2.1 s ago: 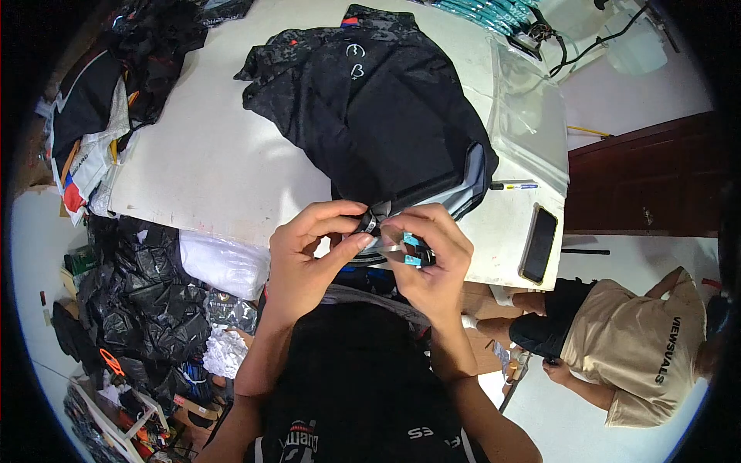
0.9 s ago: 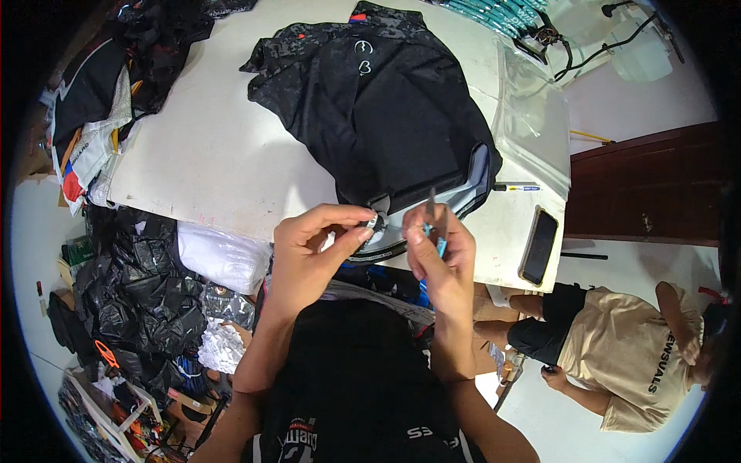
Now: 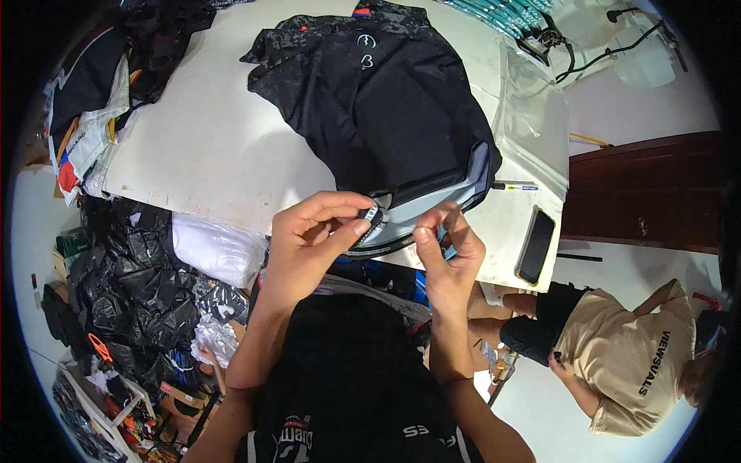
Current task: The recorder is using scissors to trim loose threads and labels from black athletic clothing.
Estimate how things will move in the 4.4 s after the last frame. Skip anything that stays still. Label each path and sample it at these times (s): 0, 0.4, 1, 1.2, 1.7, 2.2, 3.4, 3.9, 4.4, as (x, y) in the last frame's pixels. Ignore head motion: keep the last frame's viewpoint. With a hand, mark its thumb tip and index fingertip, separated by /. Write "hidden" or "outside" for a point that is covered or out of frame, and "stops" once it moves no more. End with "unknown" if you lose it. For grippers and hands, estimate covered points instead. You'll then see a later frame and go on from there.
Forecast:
black camouflage-print athletic shirt: (387, 118) (385, 112) (388, 114) (390, 113) (384, 107) (361, 99) hidden (323, 60) (355, 59)
blue-handled thread snips: (443, 238) (445, 284) (437, 182) (455, 183) (439, 203) (461, 170) hidden (526, 53) (427, 147)
left hand: (365, 226)/(369, 201) (355, 208)/(357, 184) (306, 196)/(308, 178) (308, 207)/(310, 184) (291, 196)/(292, 177) (205, 196)/(208, 176) unknown
right hand: (411, 227)/(417, 227) (418, 292)/(427, 289) (405, 189)/(396, 180) (419, 189)/(411, 169) (413, 222)/(407, 181) (455, 172)/(466, 169) unknown

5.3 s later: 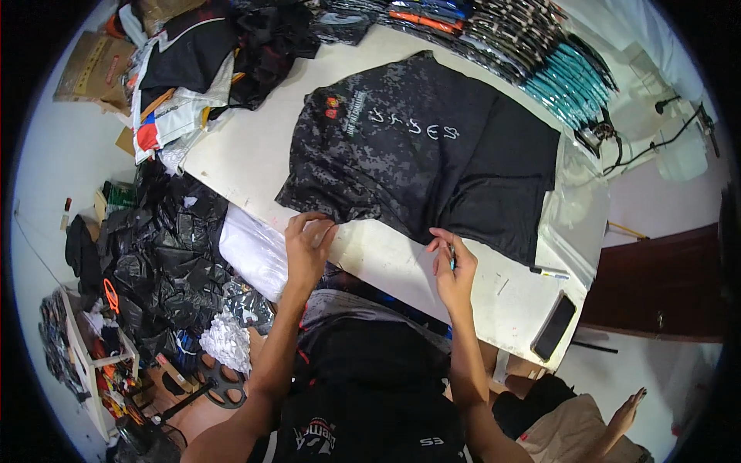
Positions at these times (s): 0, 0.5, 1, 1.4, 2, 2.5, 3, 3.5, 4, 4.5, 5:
black camouflage-print athletic shirt: (423, 156) (442, 161) (447, 167) (455, 175) (443, 181) (437, 178) (439, 178) (440, 178) (440, 181) stops
blue-handled thread snips: (452, 258) (408, 253) (427, 273) (440, 297) (480, 263) (439, 276) (436, 273) (432, 288) (438, 289) stops
left hand: (332, 228)/(328, 220) (359, 220)/(362, 223) (368, 225)/(373, 227) (375, 236)/(379, 235) (384, 256)/(380, 246) (389, 265)/(379, 260) (381, 239)/(382, 236) (393, 272)/(394, 271) (395, 256)/(395, 260) (410, 274)/(414, 264) (412, 273)/(416, 265)
right hand: (442, 249)/(434, 233) (374, 243)/(394, 223) (401, 252)/(407, 243) (406, 272)/(422, 261) (458, 251)/(462, 240) (419, 272)/(425, 264) (411, 274)/(425, 255) (419, 280)/(432, 268) (411, 290)/(433, 259) (422, 288)/(439, 257) (422, 289)/(440, 266)

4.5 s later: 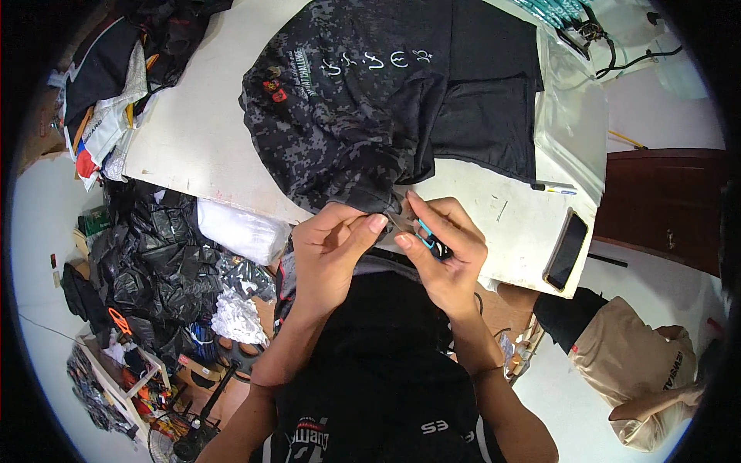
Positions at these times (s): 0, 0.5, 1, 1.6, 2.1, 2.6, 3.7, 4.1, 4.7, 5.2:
black camouflage-print athletic shirt: (391, 95) (390, 100) (391, 102) (389, 104) (388, 111) (388, 110) (391, 93) (397, 83) stops
blue-handled thread snips: (421, 235) (417, 232) (437, 234) (423, 236) (424, 238) (463, 239) (435, 224) (456, 224) (478, 215) (431, 236)
left hand: (376, 224)/(379, 210) (379, 223)/(381, 211) (374, 219)/(377, 209) (361, 206)/(368, 197) (381, 216)/(378, 221) (388, 229)/(386, 222) (389, 222)/(387, 215) (377, 205)/(377, 203) (369, 201)/(369, 194) (386, 208)/(382, 198)
right hand: (397, 237)/(411, 194) (398, 239)/(414, 207) (410, 240)/(426, 205) (397, 240)/(412, 204) (400, 243)/(419, 206) (401, 221)/(413, 207) (411, 205)/(416, 196) (418, 206)/(424, 196) (435, 199)/(436, 199) (402, 237)/(424, 176)

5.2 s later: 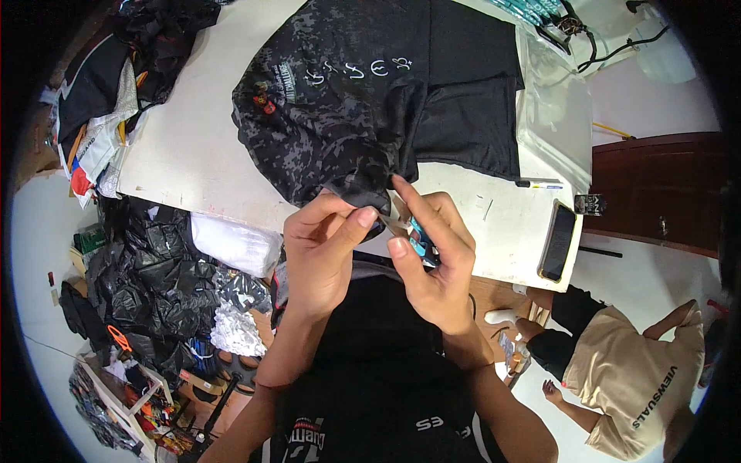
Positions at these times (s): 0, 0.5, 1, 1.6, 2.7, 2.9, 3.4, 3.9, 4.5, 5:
black camouflage-print athletic shirt: (376, 95) (379, 98) (384, 92) (387, 91) (387, 94) (394, 92) (362, 91) (396, 88) (395, 96) (395, 98)
blue-handled thread snips: (415, 237) (413, 230) (444, 215) (437, 219) (451, 208) (458, 218) (446, 219) (468, 222) (456, 235) (451, 234)
left hand: (371, 214)/(365, 204) (374, 220)/(367, 210) (374, 221)/(367, 214) (346, 197)/(348, 186) (353, 218)/(346, 209) (340, 204)/(343, 194) (388, 213)/(380, 204) (394, 191)/(381, 186) (400, 229)/(395, 228) (402, 229)/(396, 231)
right hand: (387, 240)/(404, 180) (392, 233)/(410, 191) (423, 216)/(444, 175) (395, 225)/(409, 182) (413, 203)/(423, 188) (415, 208)/(428, 191) (412, 203)/(413, 187) (438, 209)/(456, 176) (428, 241)/(457, 191) (430, 241)/(456, 191)

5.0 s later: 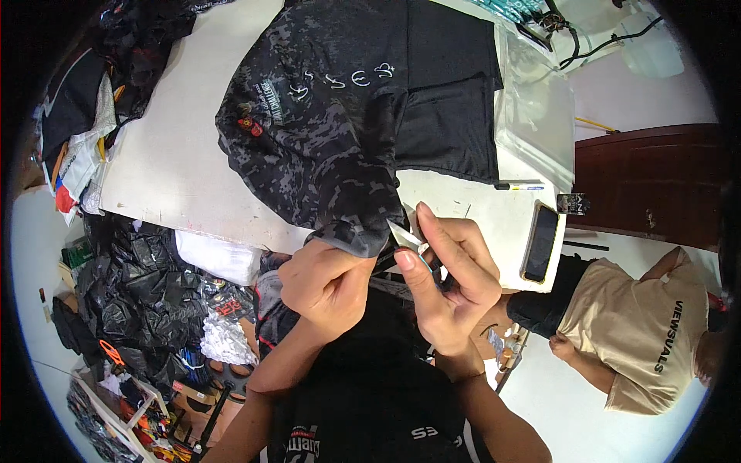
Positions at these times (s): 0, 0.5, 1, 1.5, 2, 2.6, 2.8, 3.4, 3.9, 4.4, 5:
black camouflage-print athletic shirt: (359, 110) (358, 113) (356, 111) (357, 103) (359, 103) (354, 117) (346, 119) (349, 120) (350, 118) (355, 110) (367, 105)
blue-handled thread snips: (418, 250) (416, 245) (435, 226) (434, 225) (437, 228) (424, 222) (434, 231) (408, 229) (440, 226) (452, 215) (477, 201)
left hand: (371, 244)/(363, 248) (363, 244)/(357, 247) (363, 234)/(347, 236) (364, 228)/(353, 221) (369, 216)/(357, 206) (361, 213)/(348, 199) (347, 205)/(335, 192) (361, 213)/(347, 198) (352, 206)/(342, 195) (357, 225)/(345, 201) (371, 189)/(379, 193)
right hand: (398, 257)/(422, 206) (400, 251)/(419, 207) (414, 233)/(435, 191) (397, 212)/(408, 195) (397, 215)/(409, 204) (385, 216)/(397, 205) (390, 224)/(401, 210) (386, 239)/(411, 191) (405, 239)/(437, 191) (416, 201)/(416, 194) (429, 199)/(426, 189)

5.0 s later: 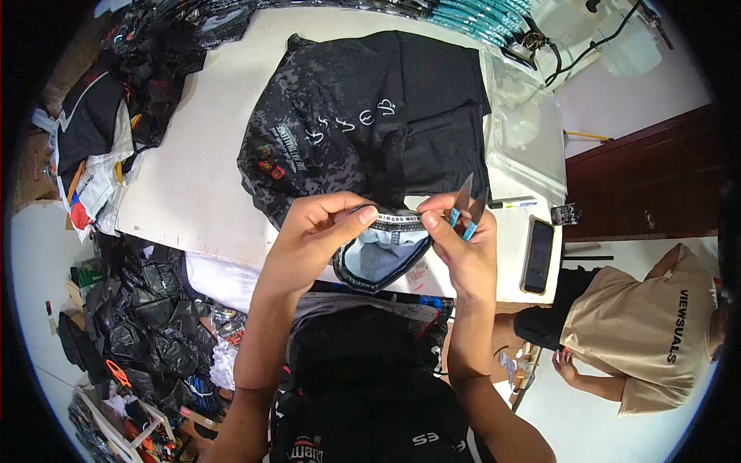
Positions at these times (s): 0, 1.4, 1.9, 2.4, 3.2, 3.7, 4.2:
black camouflage-print athletic shirt: (366, 139) (355, 144) (343, 150) (345, 148) (355, 148) (362, 152) (361, 154)
blue-handled thread snips: (465, 215) (433, 256) (442, 260) (457, 239) (417, 263) (385, 262) (385, 261)
left hand: (372, 211)/(380, 214) (363, 214)/(383, 191) (372, 210)/(394, 183) (372, 216)/(393, 206) (335, 203)/(341, 192) (341, 223)/(347, 208) (336, 229)/(343, 214)
right hand: (423, 217)/(421, 209) (398, 237)/(404, 225) (399, 238)/(406, 216) (423, 222)/(430, 208) (437, 235)/(391, 233) (403, 239)/(357, 246) (407, 236)/(355, 248)

